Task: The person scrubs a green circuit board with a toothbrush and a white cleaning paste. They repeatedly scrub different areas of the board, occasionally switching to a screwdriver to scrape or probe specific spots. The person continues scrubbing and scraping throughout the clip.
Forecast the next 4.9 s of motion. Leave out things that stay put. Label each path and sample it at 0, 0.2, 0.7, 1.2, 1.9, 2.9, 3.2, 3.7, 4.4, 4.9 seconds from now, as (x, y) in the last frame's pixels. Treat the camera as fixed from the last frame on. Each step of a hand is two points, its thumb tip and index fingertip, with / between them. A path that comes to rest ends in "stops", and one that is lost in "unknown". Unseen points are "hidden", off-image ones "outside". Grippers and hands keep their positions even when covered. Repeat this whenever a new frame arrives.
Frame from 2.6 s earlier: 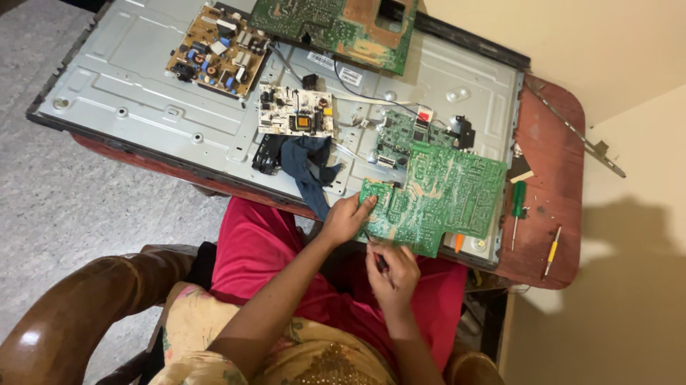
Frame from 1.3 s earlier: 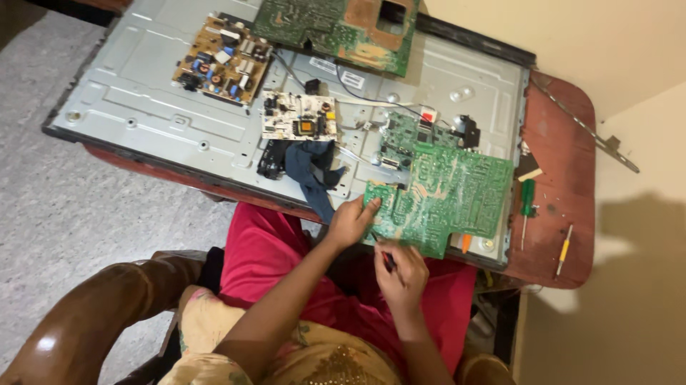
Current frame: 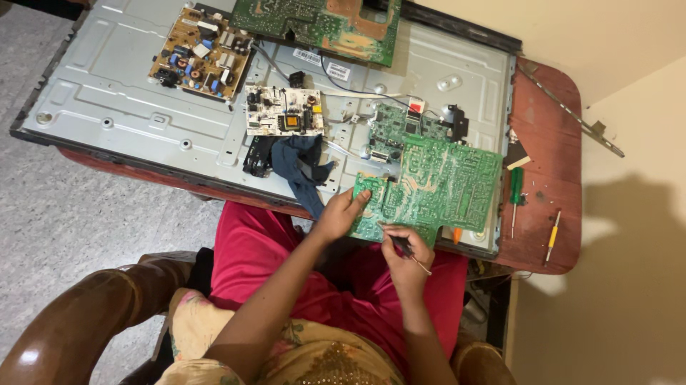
dark-handled double-ended screwdriver: (404, 247) (403, 239) (398, 245) (393, 245) (390, 237) (392, 237) (393, 240) (394, 240) (390, 239) (472, 248)
right hand: (385, 234)/(389, 229) (384, 231)/(387, 227) (380, 233)/(384, 231) (376, 233)/(382, 232) (374, 230)/(382, 229) (374, 232)/(380, 232) (374, 233)/(380, 232) (373, 232)/(378, 231) (376, 229)/(382, 227) (457, 239)/(473, 232)

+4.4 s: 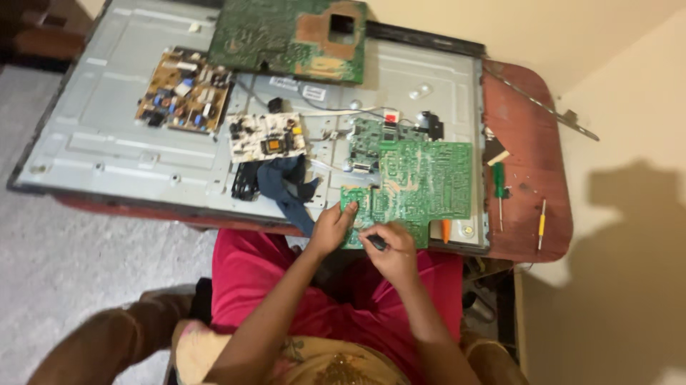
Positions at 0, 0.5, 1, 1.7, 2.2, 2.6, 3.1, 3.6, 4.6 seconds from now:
dark-handled double-ended screwdriver: (377, 242) (461, 244) hidden hidden hidden (474, 232) (459, 253) (395, 252) (386, 251)
orange toothbrush: (446, 229) (450, 229) (493, 271) (395, 256) (472, 227) (457, 235) (440, 230) stops
right hand: (362, 234)/(368, 231) (445, 237)/(460, 228) (516, 301)/(509, 295) (420, 264)/(413, 262) (478, 253)/(473, 247) (467, 226)/(462, 227) (482, 239)/(472, 240) (378, 240)/(376, 226) (369, 240)/(372, 236)

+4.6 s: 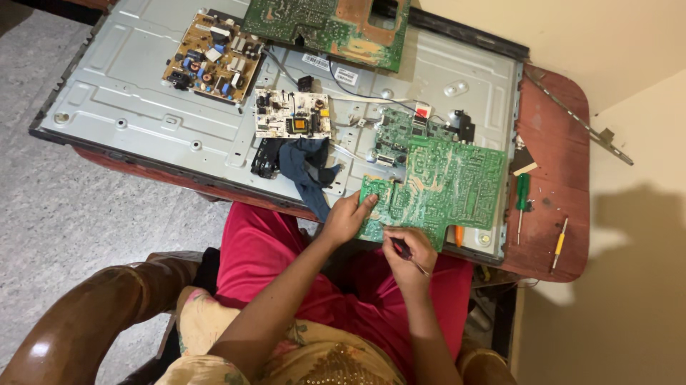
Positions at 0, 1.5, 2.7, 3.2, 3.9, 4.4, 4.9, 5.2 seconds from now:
dark-handled double-ended screwdriver: (403, 249) (475, 253) hidden hidden hidden hidden hidden (478, 244)
orange toothbrush: (459, 233) (459, 233) (412, 253) (396, 260) (374, 275) (385, 255) (515, 233) (463, 239)
right hand: (386, 235)/(390, 232) (466, 245)/(472, 236) (418, 284)/(423, 275) (415, 294)/(418, 281) (391, 290)/(389, 275) (399, 276)/(395, 258) (499, 253)/(513, 244) (468, 234)/(475, 230)

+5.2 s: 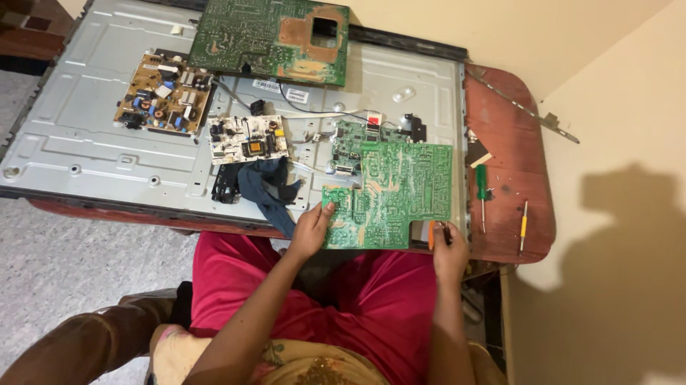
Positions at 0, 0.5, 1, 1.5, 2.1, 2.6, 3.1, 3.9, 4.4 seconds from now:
dark-handled double-ended screwdriver: (447, 234) (433, 263) (367, 252) (353, 254) (359, 250) (356, 239) (350, 243) (355, 250) (352, 251)
right hand: (436, 226)/(443, 222) (437, 248)/(422, 250) (349, 247)/(349, 235) (336, 248)/(340, 242) (340, 240)/(343, 238) (342, 229)/(346, 228) (338, 233)/(340, 231) stops

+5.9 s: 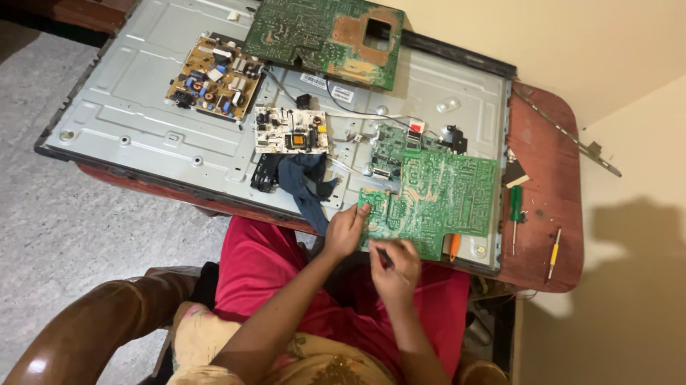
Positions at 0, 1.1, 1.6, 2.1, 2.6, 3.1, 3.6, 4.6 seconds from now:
dark-handled double-ended screwdriver: (385, 257) (393, 260) (382, 268) (383, 267) (381, 273) (384, 267) (383, 267) (386, 257)
right hand: (371, 244)/(374, 241) (380, 253)/(381, 239) (371, 259)/(370, 242) (373, 253)/(373, 240) (371, 251)/(370, 241) (373, 252)/(374, 242) (372, 250)/(373, 240) (377, 246)/(377, 235)

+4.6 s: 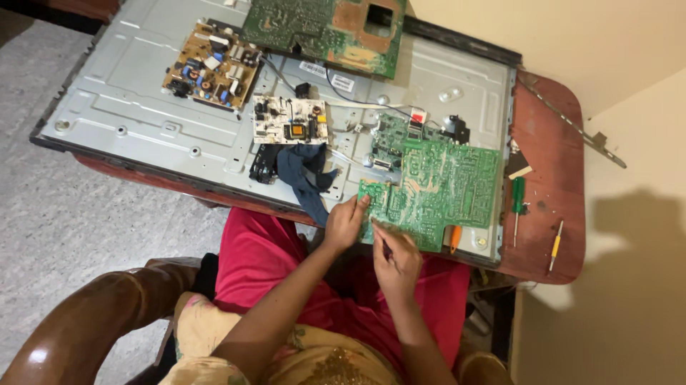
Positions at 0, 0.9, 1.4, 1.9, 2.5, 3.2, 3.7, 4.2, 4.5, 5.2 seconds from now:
dark-handled double-ended screwdriver: (386, 248) (395, 256) (386, 261) (392, 254) (398, 252) (402, 256) (407, 249) (401, 251) (390, 251) (389, 256)
right hand: (377, 237)/(377, 226) (384, 240)/(384, 229) (374, 251)/(374, 236) (380, 244)/(380, 233) (384, 241)/(384, 232) (385, 240)/(385, 231) (391, 237)/(392, 229) (387, 236)/(387, 229) (378, 243)/(375, 234) (380, 243)/(378, 234)

